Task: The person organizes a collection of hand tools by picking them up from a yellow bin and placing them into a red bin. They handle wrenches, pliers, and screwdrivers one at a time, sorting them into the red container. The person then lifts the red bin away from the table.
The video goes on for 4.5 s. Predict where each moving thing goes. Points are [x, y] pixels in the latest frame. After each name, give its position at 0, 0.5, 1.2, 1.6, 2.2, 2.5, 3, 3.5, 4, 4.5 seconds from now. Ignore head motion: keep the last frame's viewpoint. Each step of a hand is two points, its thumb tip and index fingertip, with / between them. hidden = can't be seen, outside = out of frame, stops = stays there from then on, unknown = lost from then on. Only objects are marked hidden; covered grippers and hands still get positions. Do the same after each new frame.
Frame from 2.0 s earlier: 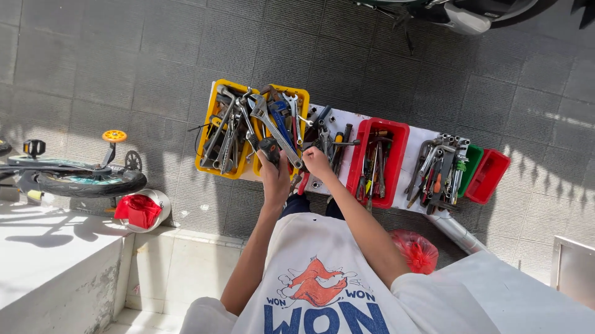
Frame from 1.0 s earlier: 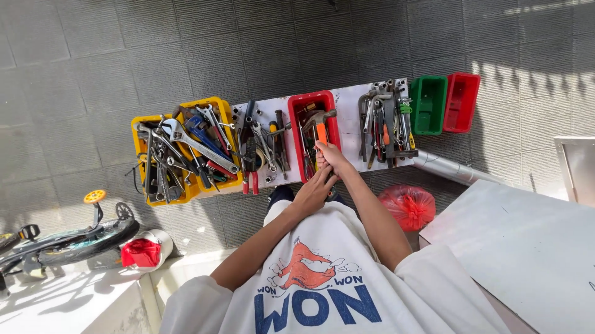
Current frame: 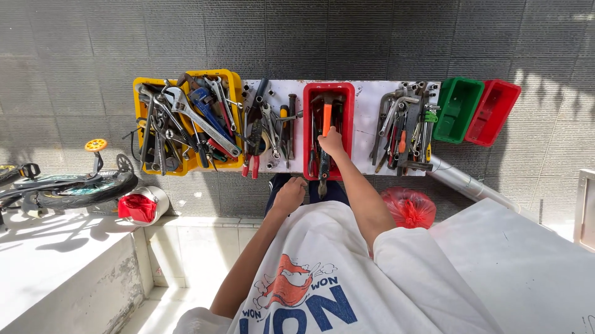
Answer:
claw hammer with orange and black handle: [326, 125] [325, 128] [328, 128] [328, 127] [325, 128] [325, 125] [322, 126] [323, 126] [311, 134] [306, 137]
left hand: [301, 188]/[305, 185] [296, 186]/[300, 185] [277, 186]/[279, 184] [291, 187]/[295, 185] [311, 179]/[314, 170] [324, 183]/[328, 174] [324, 176]/[326, 165] [324, 161]/[314, 157] [315, 174]/[312, 177] [311, 178]/[309, 179]
right hand: [318, 136]/[329, 130] [319, 149]/[331, 133] [322, 147]/[334, 132] [329, 152]/[336, 143] [339, 174]/[344, 173] [343, 170]/[348, 167] [327, 138]/[324, 137] [331, 120]/[334, 113] [327, 105]/[333, 95] [318, 97]/[332, 96]

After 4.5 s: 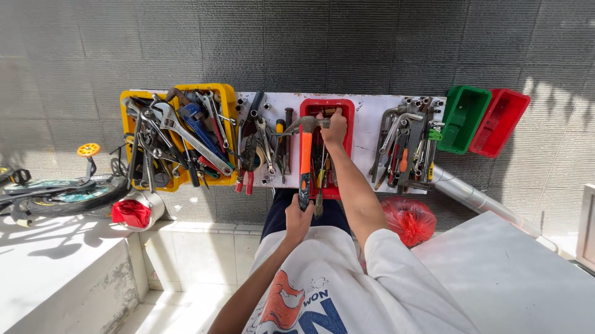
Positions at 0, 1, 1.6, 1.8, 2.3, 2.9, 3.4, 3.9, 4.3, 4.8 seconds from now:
claw hammer with orange and black handle: [306, 156] [328, 145] [327, 142] [327, 139] [327, 152] [325, 142] [325, 140] [326, 138] [328, 140] [331, 151]
small tool with brass-colored handle: hidden [358, 172] [354, 166] [343, 142] [322, 126] stops
long worn metal scraper: [319, 202] [319, 202] [319, 202] [319, 202] [319, 202] [325, 198] [334, 195] [328, 196] [334, 207] [334, 207]
left hand: [310, 200]/[308, 201] [330, 183]/[320, 175] [329, 184]/[318, 169] [327, 190]/[323, 173] [318, 200]/[317, 189] [317, 195]/[327, 184] [317, 195]/[328, 183] [318, 197]/[329, 180] [319, 166]/[323, 157] [324, 121]/[328, 97]
right hand: [319, 112]/[335, 111] [354, 184]/[361, 181] [347, 177]/[360, 173] [334, 158]/[350, 147] [327, 138]/[329, 125] [311, 204]/[330, 195] [328, 203]/[338, 199] [326, 195]/[333, 200] [340, 191]/[342, 193] [342, 187]/[340, 191]

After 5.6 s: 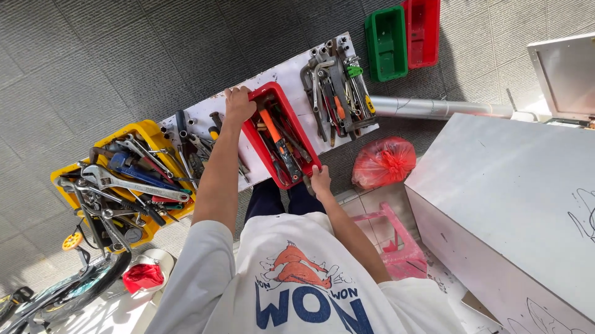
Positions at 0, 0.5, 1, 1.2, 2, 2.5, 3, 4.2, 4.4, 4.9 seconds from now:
orange-handled screwdriver: [339, 108] [339, 108] [324, 128] [318, 137] [290, 175] [297, 183] [310, 171] [298, 134] [295, 125] [286, 125]
left hand: [252, 104]/[250, 95] [251, 116]/[248, 101] [260, 191]/[262, 182] [261, 195]/[262, 187] [280, 168]/[280, 155] [282, 179]/[284, 176] [309, 176]/[307, 172] [287, 184]/[290, 179] [285, 184]/[288, 179] [279, 168]/[278, 160]
right hand: [317, 165]/[317, 168] [321, 151]/[326, 148] [340, 110]/[345, 99] [340, 114]/[346, 99] [284, 184]/[282, 174] [295, 199]/[294, 190] [310, 188]/[311, 178] [298, 141]/[298, 134] [293, 125]/[292, 121] [278, 129]/[279, 122]

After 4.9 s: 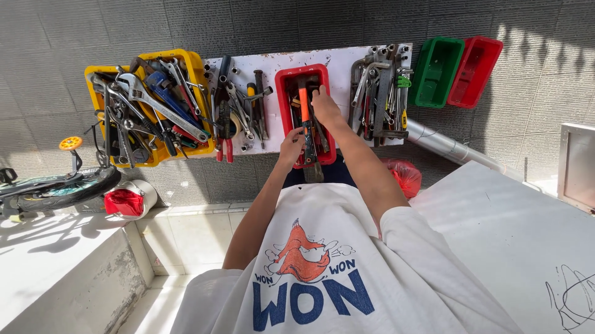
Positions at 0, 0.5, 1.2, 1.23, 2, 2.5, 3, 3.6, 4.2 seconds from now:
small dark-handled screwdriver: hidden hidden hidden hidden [336, 160] [314, 161] [303, 157] [299, 160] [298, 150]
left hand: [302, 137]/[302, 130] [305, 126]/[302, 115] [319, 153]/[320, 147] [319, 153]/[320, 148] [327, 163]/[331, 155] [312, 164]/[309, 161] [305, 165]/[300, 164] [305, 153]/[303, 154] [297, 154]/[293, 148]
right hand: [313, 102]/[316, 96] [326, 104]/[326, 96] [365, 111]/[365, 105] [365, 111]/[366, 106] [338, 167]/[335, 157] [321, 148]/[319, 143] [305, 150]/[305, 139] [303, 154]/[302, 149] [299, 153]/[303, 143]

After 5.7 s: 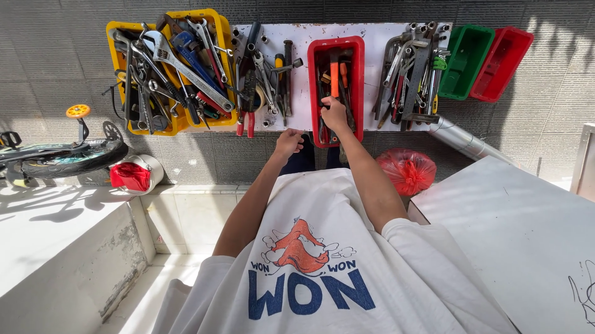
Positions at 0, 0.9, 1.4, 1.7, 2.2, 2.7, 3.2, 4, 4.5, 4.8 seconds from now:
red plastic tool bin: [337, 91] [334, 91] [328, 87] [330, 87] [330, 87] [329, 86] [330, 87] [331, 103] [344, 122] [337, 125]
left hand: [299, 136]/[302, 134] [329, 144]/[326, 134] [324, 146]/[320, 132] [327, 145]/[323, 131] [329, 142]/[324, 129] [322, 115]/[326, 109] [317, 59]/[315, 42] [321, 62]/[319, 53] [307, 96]/[303, 85] [289, 116]/[284, 109]
right hand: [324, 107]/[323, 100] [358, 144]/[358, 142] [392, 132]/[395, 129] [393, 125]/[395, 119] [388, 121]/[393, 111] [368, 128]/[370, 125] [346, 135]/[346, 138] [338, 141]/[340, 148] [372, 151]/[378, 157] [380, 141]/[388, 146]

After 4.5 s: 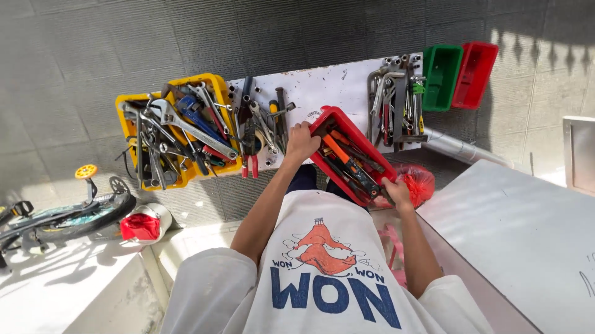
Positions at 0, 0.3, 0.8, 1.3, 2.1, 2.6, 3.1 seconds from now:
red plastic tool bin: [351, 156] [347, 160] [322, 201] [252, 250] [100, 259] outside outside
left hand: [315, 138]/[310, 128] [301, 159]/[295, 152] [278, 218]/[272, 214] [220, 272]/[219, 267] [74, 280]/[77, 276] outside outside
right hand: [381, 178]/[387, 182] [387, 169]/[396, 171] [364, 189]/[371, 184] [277, 209]/[288, 223] [107, 220]/[121, 230] [3, 214]/[18, 217] outside

